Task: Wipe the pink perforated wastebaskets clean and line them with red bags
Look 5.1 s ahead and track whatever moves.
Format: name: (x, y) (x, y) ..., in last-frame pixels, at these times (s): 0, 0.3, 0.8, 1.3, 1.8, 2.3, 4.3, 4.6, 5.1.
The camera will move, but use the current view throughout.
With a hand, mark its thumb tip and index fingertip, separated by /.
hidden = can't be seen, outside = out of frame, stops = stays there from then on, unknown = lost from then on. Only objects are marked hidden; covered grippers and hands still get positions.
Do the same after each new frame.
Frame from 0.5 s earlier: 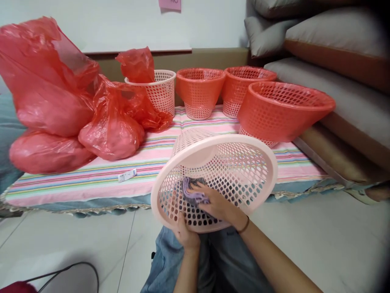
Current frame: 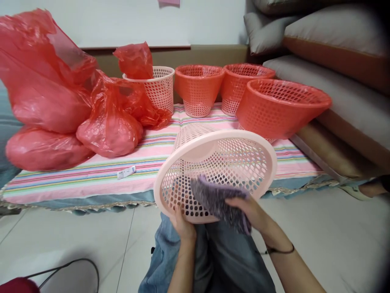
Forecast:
pink perforated wastebasket: (213, 169) (215, 169) (210, 171) (208, 175) (206, 175) (207, 175) (206, 174) (208, 173) (221, 183)
purple-gray cleaning cloth: (221, 202) (200, 155) (190, 166) (191, 177) (217, 226) (188, 170) (189, 187) (198, 205) (207, 206)
left hand: (175, 203)/(169, 192) (178, 199)/(169, 186) (196, 215)/(183, 192) (167, 183)/(164, 169) (165, 187)/(162, 177) (166, 189)/(165, 184) (168, 183)/(164, 162) (169, 185)/(163, 166) (167, 210)/(159, 191)
right hand: (220, 199)/(210, 193) (195, 156)/(192, 148) (187, 172)/(185, 161) (189, 190)/(185, 178) (225, 247)/(207, 215) (184, 179)/(182, 167) (194, 198)/(180, 189) (211, 219)/(192, 206) (218, 230)/(196, 207)

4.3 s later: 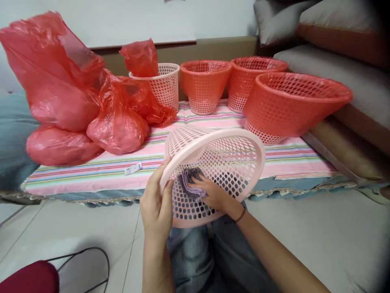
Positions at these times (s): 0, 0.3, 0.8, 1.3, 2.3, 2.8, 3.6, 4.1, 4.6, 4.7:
pink perforated wastebasket: (210, 173) (212, 171) (225, 182) (224, 185) (215, 130) (215, 128) stops
purple-gray cleaning cloth: (193, 184) (202, 203) (211, 205) (220, 197) (201, 145) stops
left hand: (172, 181)/(168, 160) (173, 182)/(167, 163) (171, 207)/(163, 188) (157, 219)/(144, 199) (184, 122)/(186, 116) (182, 123)/(182, 116) (180, 121)/(178, 116) (184, 122)/(183, 118) stops
right hand: (199, 195)/(184, 186) (215, 216)/(196, 203) (222, 228)/(200, 204) (235, 221)/(210, 197) (194, 148)/(193, 141) (197, 144)/(193, 141) (199, 142)/(194, 140) (194, 146)/(196, 136) (198, 149)/(200, 137) (200, 148)/(199, 137)

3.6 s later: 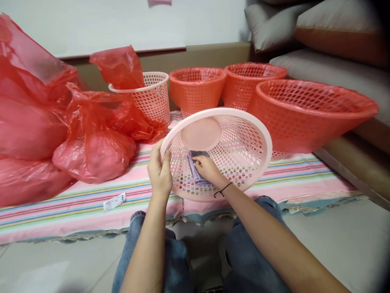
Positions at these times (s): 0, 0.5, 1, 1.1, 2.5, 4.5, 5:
pink perforated wastebasket: (214, 153) (217, 153) (216, 152) (217, 153) (219, 156) (206, 155) (203, 156)
purple-gray cleaning cloth: (199, 166) (199, 165) (202, 166) (201, 168) (207, 170) (200, 176) (200, 176)
left hand: (169, 150)/(167, 141) (175, 151)/(174, 144) (174, 153)/(173, 144) (174, 152)/(174, 144) (173, 157)/(171, 152) (164, 159)/(154, 146) (163, 159)/(151, 147)
right hand: (195, 163)/(190, 160) (190, 169)/(192, 154) (195, 171)/(196, 155) (197, 170)/(195, 156) (202, 169)/(197, 160) unknown

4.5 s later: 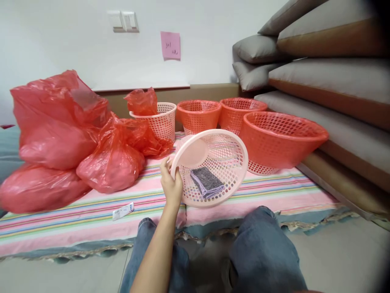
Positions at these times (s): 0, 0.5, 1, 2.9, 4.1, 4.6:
left hand: (176, 168)/(169, 158) (175, 168)/(167, 158) (177, 169)/(171, 157) (181, 171)/(177, 160) (182, 169)/(178, 162) (181, 170)/(181, 164)

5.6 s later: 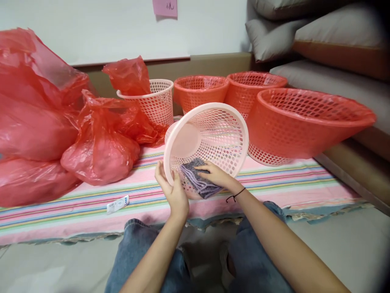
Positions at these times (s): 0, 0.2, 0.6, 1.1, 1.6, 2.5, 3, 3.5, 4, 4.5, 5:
pink perforated wastebasket: (204, 149) (208, 153) (203, 154) (202, 158) (212, 159) stops
purple-gray cleaning cloth: (200, 177) (200, 175) (197, 171) (200, 165) (205, 179) (206, 172) (210, 169) (203, 190) (198, 187) (208, 175) (216, 174)
left hand: (176, 170)/(162, 162) (183, 173)/(177, 168) (182, 174)/(165, 162) (175, 171)/(173, 151) (181, 173)/(184, 154) stops
right hand: (198, 173)/(193, 168) (194, 180)/(195, 169) (197, 185)/(195, 169) (201, 168)/(196, 155) (205, 184)/(197, 178) (204, 167)/(197, 161) (202, 175)/(199, 165) (193, 179)/(191, 179) (187, 188)/(188, 171) (204, 172)/(197, 162) (208, 180)/(206, 166)

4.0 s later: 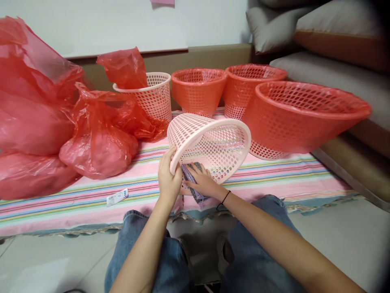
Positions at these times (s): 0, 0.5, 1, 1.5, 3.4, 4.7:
pink perforated wastebasket: (207, 151) (208, 152) (208, 152) (207, 152) (199, 154) (203, 154)
purple-gray cleaning cloth: (194, 181) (204, 169) (212, 168) (202, 177) (200, 163) (204, 156)
right hand: (184, 182)/(185, 165) (200, 166)/(193, 156) (205, 174)/(203, 160) (198, 175)/(194, 167) (190, 164)/(188, 158) (188, 155)/(188, 150)

